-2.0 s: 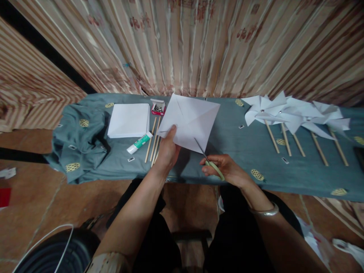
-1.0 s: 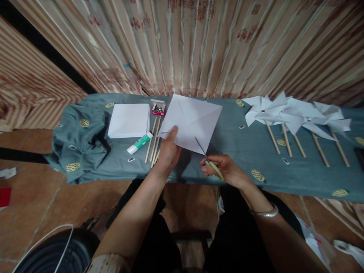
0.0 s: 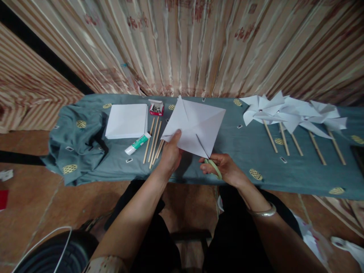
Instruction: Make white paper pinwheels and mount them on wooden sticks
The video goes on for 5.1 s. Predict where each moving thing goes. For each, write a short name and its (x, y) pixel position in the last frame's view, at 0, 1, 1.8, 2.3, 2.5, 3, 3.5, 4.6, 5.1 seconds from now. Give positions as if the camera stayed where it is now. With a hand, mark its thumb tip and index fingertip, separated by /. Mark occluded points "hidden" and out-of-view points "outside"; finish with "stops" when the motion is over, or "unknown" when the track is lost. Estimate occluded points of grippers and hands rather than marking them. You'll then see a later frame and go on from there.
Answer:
white paper square with diagonal slits: (193, 125) (196, 127) (182, 123) (205, 156) (204, 158) (218, 126) (200, 125) (184, 116) (184, 116)
green-handled scissors: (209, 159) (209, 159) (216, 166) (241, 143) (233, 145) (250, 135) (233, 133) (210, 158) (210, 158)
left hand: (181, 130)/(182, 125) (183, 131)/(184, 125) (169, 125)/(170, 118) (194, 149)/(191, 146) (195, 146)/(193, 146) (194, 140)/(201, 141) (191, 127)/(192, 123) (171, 121)/(174, 115) (172, 121)/(175, 116)
right hand: (198, 171)/(200, 166) (199, 169)/(203, 168) (209, 179)/(208, 173) (228, 149)/(227, 145) (220, 153)/(222, 147) (234, 133)/(237, 134) (216, 134)/(220, 133) (204, 164)/(197, 163) (203, 167)/(198, 163)

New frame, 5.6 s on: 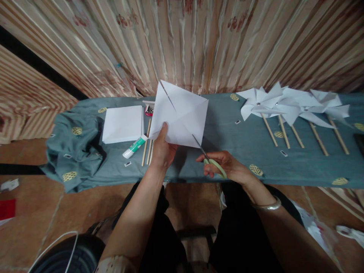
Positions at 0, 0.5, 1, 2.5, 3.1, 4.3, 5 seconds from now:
white paper square with diagonal slits: (179, 116) (179, 116) (185, 119) (189, 122) (192, 122) stops
left hand: (166, 123)/(170, 116) (166, 122)/(169, 116) (174, 124)/(176, 119) (177, 126)/(180, 122) (181, 126)/(182, 123) (182, 127)/(179, 121) (181, 127)/(183, 122)
right hand: (201, 170)/(197, 164) (200, 171)/(198, 164) (201, 169)/(198, 163) (200, 169)/(200, 164) (201, 168)/(201, 164) (207, 166)/(202, 167) (204, 169)/(203, 166)

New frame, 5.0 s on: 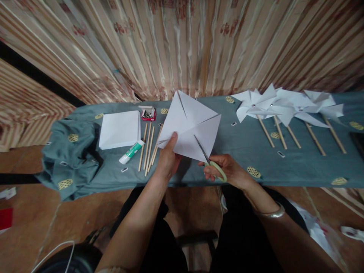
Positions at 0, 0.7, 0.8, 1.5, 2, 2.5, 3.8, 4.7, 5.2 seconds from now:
white paper square with diagonal slits: (189, 127) (190, 127) (190, 127) (190, 127) (183, 125) (188, 129) (186, 131) stops
green-handled scissors: (209, 162) (211, 162) (211, 162) (211, 161) (210, 165) (211, 164) (213, 167) (217, 170) (219, 168)
right hand: (200, 173)/(199, 170) (200, 174)/(200, 170) (201, 173)/(199, 170) (201, 172)/(202, 171) (203, 174)/(202, 175) (203, 172)/(201, 175) (205, 175)/(203, 174) (213, 178)/(207, 180) (214, 175)/(206, 177)

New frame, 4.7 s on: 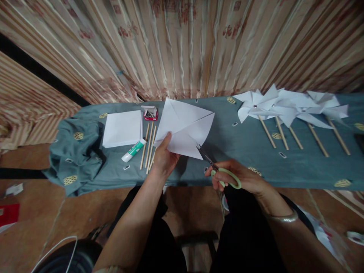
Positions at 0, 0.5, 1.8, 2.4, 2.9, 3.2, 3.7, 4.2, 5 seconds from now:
white paper square with diagonal slits: (184, 129) (186, 130) (192, 132) (191, 132) (188, 137) (197, 145) (197, 143) (194, 138) (194, 138)
green-handled scissors: (216, 168) (218, 167) (212, 166) (212, 167) (235, 153) (246, 148) (249, 144) stops
left hand: (170, 133)/(172, 126) (173, 134)/(176, 127) (179, 138)/(180, 131) (178, 138)/(179, 131) (175, 139)/(177, 135) (192, 145)/(192, 143) (187, 145)/(178, 132) (169, 145)/(170, 133) (135, 142)/(135, 135)
right hand: (212, 176)/(207, 179) (213, 173)/(206, 176) (202, 174)/(205, 176) (202, 175)/(203, 177) (230, 161)/(234, 151) (248, 152)/(253, 140) (247, 146)/(250, 138) (204, 149)/(204, 141) (188, 148)/(186, 140)

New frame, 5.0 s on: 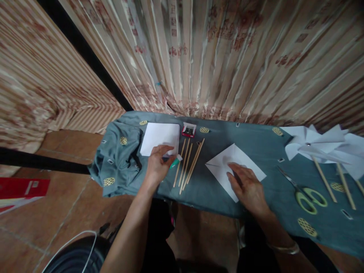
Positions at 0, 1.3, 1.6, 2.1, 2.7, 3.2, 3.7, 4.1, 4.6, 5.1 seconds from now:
green and white glue stick: (173, 161) (247, 184) (255, 181) (264, 181) (264, 182) (264, 182) (262, 179) (265, 180) (278, 186) (297, 188)
white glue stick cap: hidden (236, 190) (233, 188) (228, 185) (226, 186) (225, 186) (224, 184) hidden hidden hidden
left hand: (176, 157)/(176, 150) (260, 194)/(253, 196) (254, 193)/(250, 183) (251, 187)/(246, 181) (248, 187)/(244, 182) (249, 188)/(243, 182) (246, 186)/(244, 181) (251, 186)/(245, 185) (243, 173)/(240, 175) (234, 168)/(238, 168)
right hand: (229, 176)/(227, 165) (263, 181)/(251, 179) (271, 176)/(261, 176) (278, 179)/(268, 175) (276, 180)/(268, 176) (276, 180)/(268, 177) (277, 174)/(266, 173) (281, 175)/(272, 174) (297, 181)/(286, 180) (321, 184)/(309, 182)

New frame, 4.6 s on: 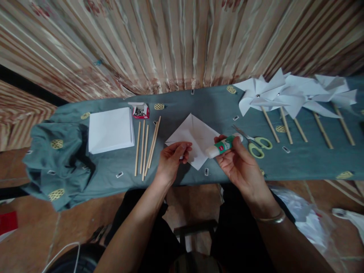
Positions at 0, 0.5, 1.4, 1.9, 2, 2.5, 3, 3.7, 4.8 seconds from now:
green and white glue stick: (224, 146) (238, 142) (241, 137) (231, 135) (229, 134) (219, 138) (206, 143) (211, 132) (199, 129)
left hand: (190, 143)/(191, 146) (191, 140)/(195, 140) (191, 140)/(194, 142) stops
right hand: (234, 137)/(228, 139) (251, 133)/(244, 134) (254, 128)/(245, 127) (239, 128)/(236, 130) (236, 128)/(234, 129) (225, 128)/(220, 132) (209, 132)/(202, 137) (215, 125)/(211, 128) (196, 127)/(197, 125)

